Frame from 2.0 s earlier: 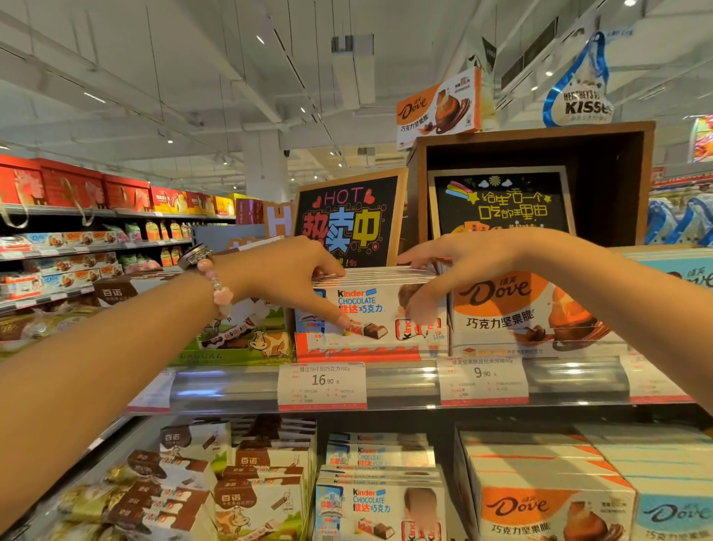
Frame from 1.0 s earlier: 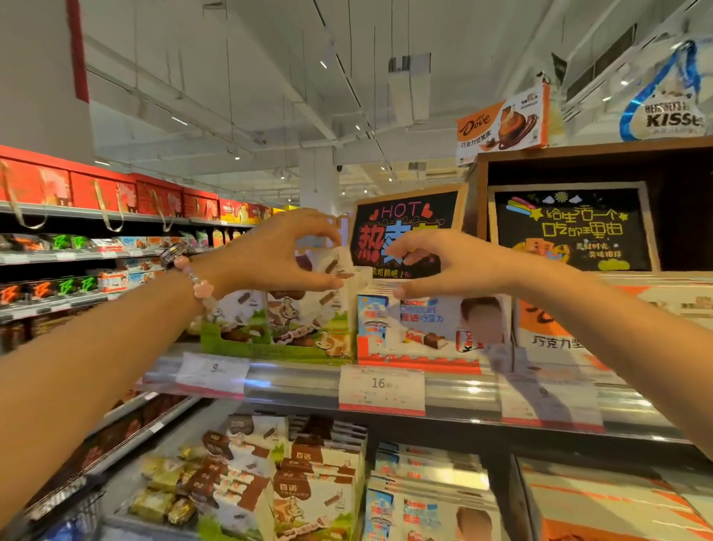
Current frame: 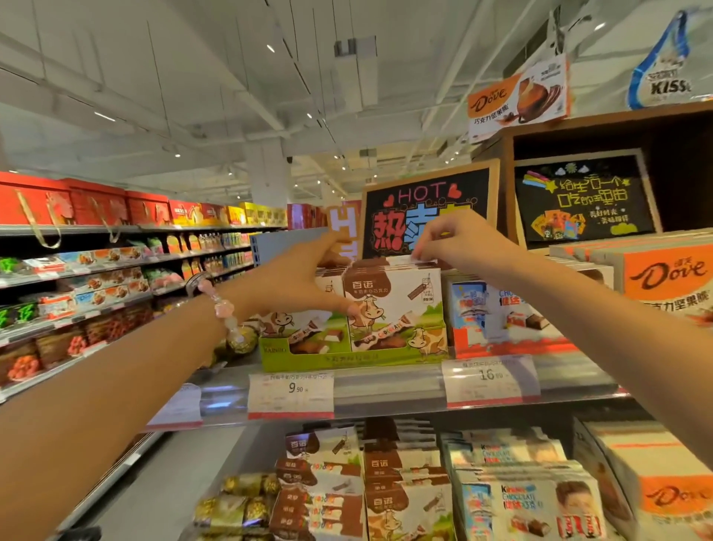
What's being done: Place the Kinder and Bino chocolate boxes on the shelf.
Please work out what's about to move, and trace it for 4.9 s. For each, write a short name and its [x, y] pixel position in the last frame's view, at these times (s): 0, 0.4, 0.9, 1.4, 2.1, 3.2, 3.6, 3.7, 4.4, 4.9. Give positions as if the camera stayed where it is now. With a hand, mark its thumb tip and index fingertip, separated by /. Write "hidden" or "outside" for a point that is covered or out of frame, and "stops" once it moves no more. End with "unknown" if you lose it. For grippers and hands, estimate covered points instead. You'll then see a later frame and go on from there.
row of Bainuo cow chocolate boxes: [319, 493] [319, 493] [319, 493] [319, 493] [319, 493] [328, 516] stops
row of Bainuo cow chocolate boxes: [407, 493] [407, 493] [407, 493] [407, 493] [407, 493] [411, 511] stops
single Bainuo cow chocolate box: [321, 442] [321, 442] [321, 442] [321, 442] [321, 442] hidden hidden hidden [338, 448] [331, 448]
left hand: [362, 311]/[362, 246] [336, 311]/[344, 262] [324, 312]/[326, 273] [326, 309]/[324, 271] [338, 432]/[326, 419] [333, 530]/[336, 477] [338, 530]/[339, 484] [339, 526]/[336, 482] outside/[350, 487] outside/[351, 487]
right hand: [412, 250]/[409, 255] [395, 308]/[383, 259] [389, 301]/[379, 271] [380, 302]/[376, 278] [383, 432]/[379, 428] [403, 506]/[393, 462] [395, 508]/[381, 469] [394, 512]/[378, 471] [351, 439]/[351, 429] [352, 438]/[334, 422]

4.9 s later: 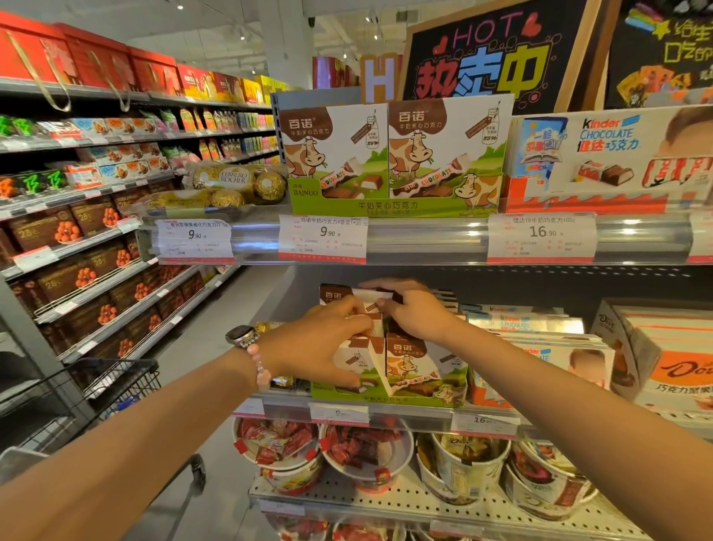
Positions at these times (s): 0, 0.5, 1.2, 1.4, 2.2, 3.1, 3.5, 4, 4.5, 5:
single Bainuo cow chocolate box: [355, 303] [360, 302] [367, 314] [367, 313] [364, 311] [368, 311] [370, 311] [371, 309] [372, 307] [374, 313]
left hand: [366, 385]/[373, 335] [386, 373]/[371, 285] [378, 308]/[362, 322] [367, 308]/[371, 307] [370, 308]/[370, 301] [395, 396]/[391, 302] [387, 380]/[406, 317] [386, 381]/[398, 315] [381, 342]/[356, 284] [368, 397]/[373, 294]
right hand: [376, 297]/[359, 283] [382, 298]/[364, 290] [418, 318]/[417, 312] [412, 330]/[410, 322] [404, 355]/[413, 312] [394, 376]/[394, 287] [398, 306]/[385, 293] [381, 312]/[378, 296] [385, 309]/[379, 284] [396, 325]/[394, 277]

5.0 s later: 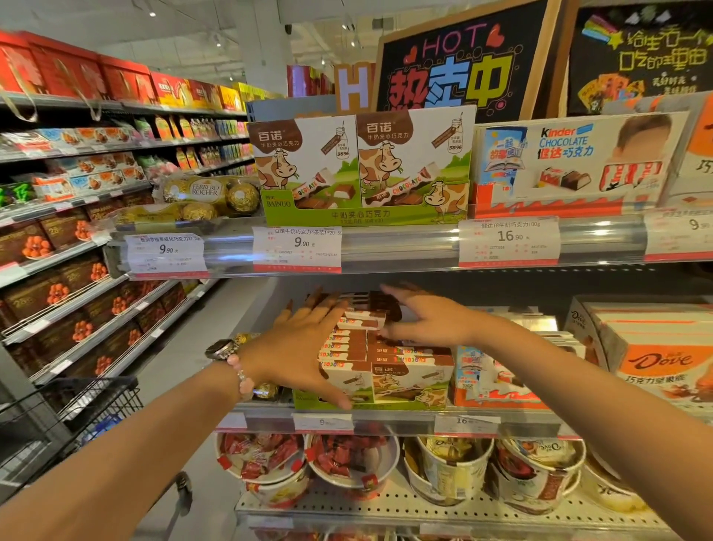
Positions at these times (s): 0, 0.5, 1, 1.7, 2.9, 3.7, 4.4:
single Bainuo cow chocolate box: [354, 320] [353, 321] [365, 308] [404, 319] [397, 320] hidden hidden
left hand: [350, 405]/[353, 301] [354, 317]/[349, 300] [354, 315]/[338, 285] [346, 308]/[352, 280] [355, 376]/[369, 318] [345, 360]/[312, 296] [346, 367]/[332, 329]
right hand: [376, 331]/[374, 283] [394, 354]/[393, 331] [390, 299]/[377, 287] [403, 321]/[404, 293] [399, 368]/[373, 307] [385, 356]/[419, 287] [396, 363]/[416, 313]

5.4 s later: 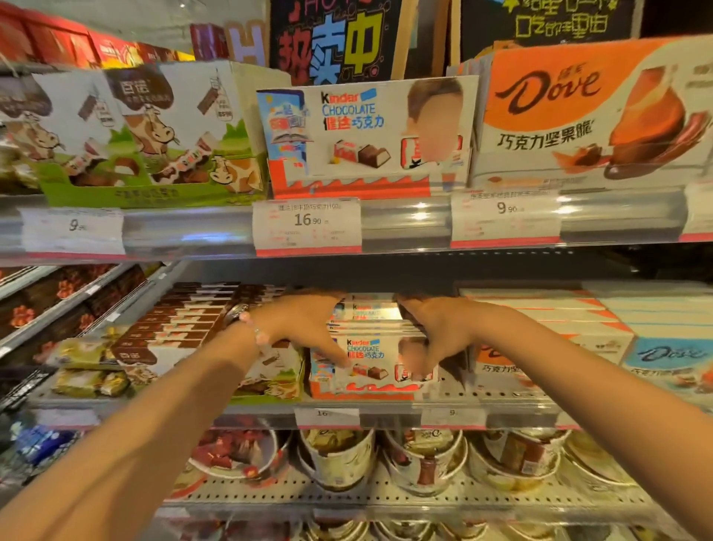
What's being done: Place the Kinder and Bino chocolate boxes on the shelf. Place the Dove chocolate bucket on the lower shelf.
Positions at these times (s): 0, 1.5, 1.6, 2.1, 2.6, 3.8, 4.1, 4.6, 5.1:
left hand: [353, 367]/[362, 330] [352, 363]/[359, 304] [352, 364]/[363, 292] [351, 366]/[358, 320] [344, 365]/[354, 323] [346, 359]/[353, 323] [299, 375]/[304, 343] [134, 507]/[123, 520] [117, 457]/[102, 455]
right hand: [411, 375]/[395, 314] [384, 299]/[386, 300] [380, 323]/[379, 305] [411, 368]/[380, 310] [412, 370]/[395, 300] [407, 366]/[400, 296] [370, 396]/[363, 339] [239, 506]/[240, 504] [244, 468]/[269, 456]

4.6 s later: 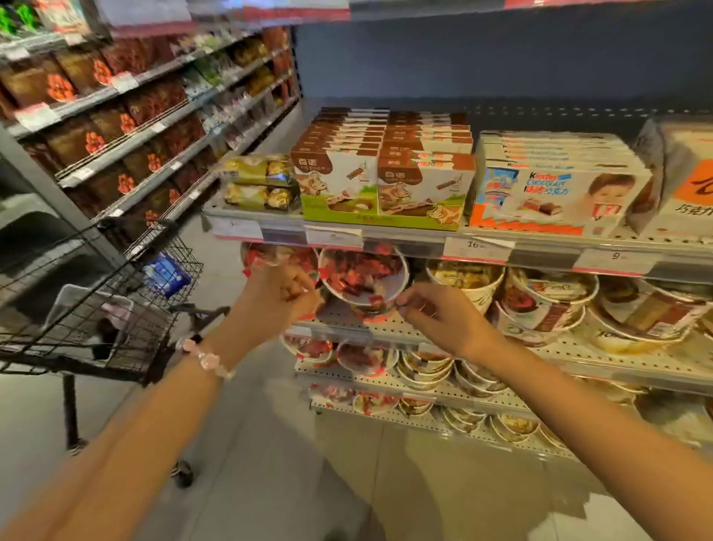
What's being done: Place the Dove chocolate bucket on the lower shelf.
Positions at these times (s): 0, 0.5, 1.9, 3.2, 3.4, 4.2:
left hand: [313, 296]/[311, 301] [264, 277]/[250, 276] [276, 288]/[260, 258] [294, 281]/[259, 246] [295, 280]/[263, 245] [301, 283]/[267, 249]
right hand: [401, 307]/[399, 308] [374, 297]/[392, 292] [372, 297]/[399, 273] [349, 293]/[387, 260] [348, 287]/[389, 261] [345, 288]/[392, 265]

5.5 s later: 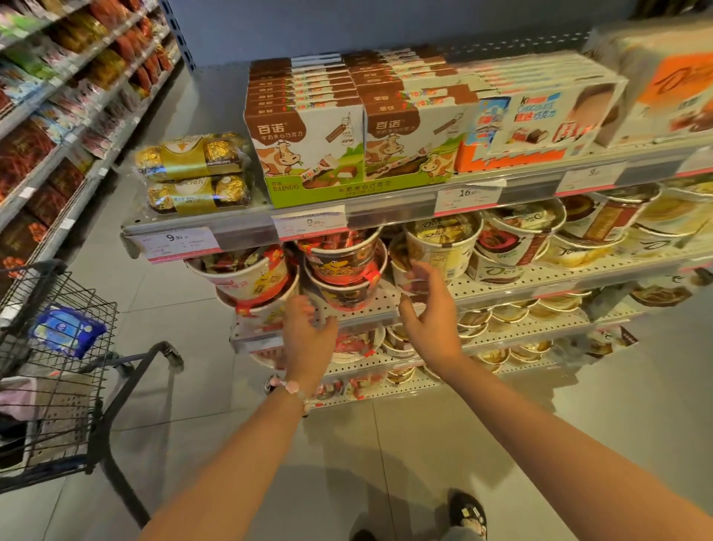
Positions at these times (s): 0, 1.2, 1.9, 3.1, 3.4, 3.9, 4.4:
cream and yellow Dove tub: [443, 244] [442, 242] [434, 247] [422, 250] stops
left hand: [345, 310]/[324, 293] [475, 248]/[405, 241] [449, 258]/[402, 230] [419, 270]/[397, 272] [413, 275]/[414, 272] [415, 268]/[407, 266] [429, 292]/[427, 288]
right hand: [407, 292]/[416, 260] [531, 237]/[563, 218] [527, 247]/[546, 216] [539, 252]/[541, 241] [538, 254]/[539, 240] [536, 252]/[530, 241] [552, 252]/[548, 241]

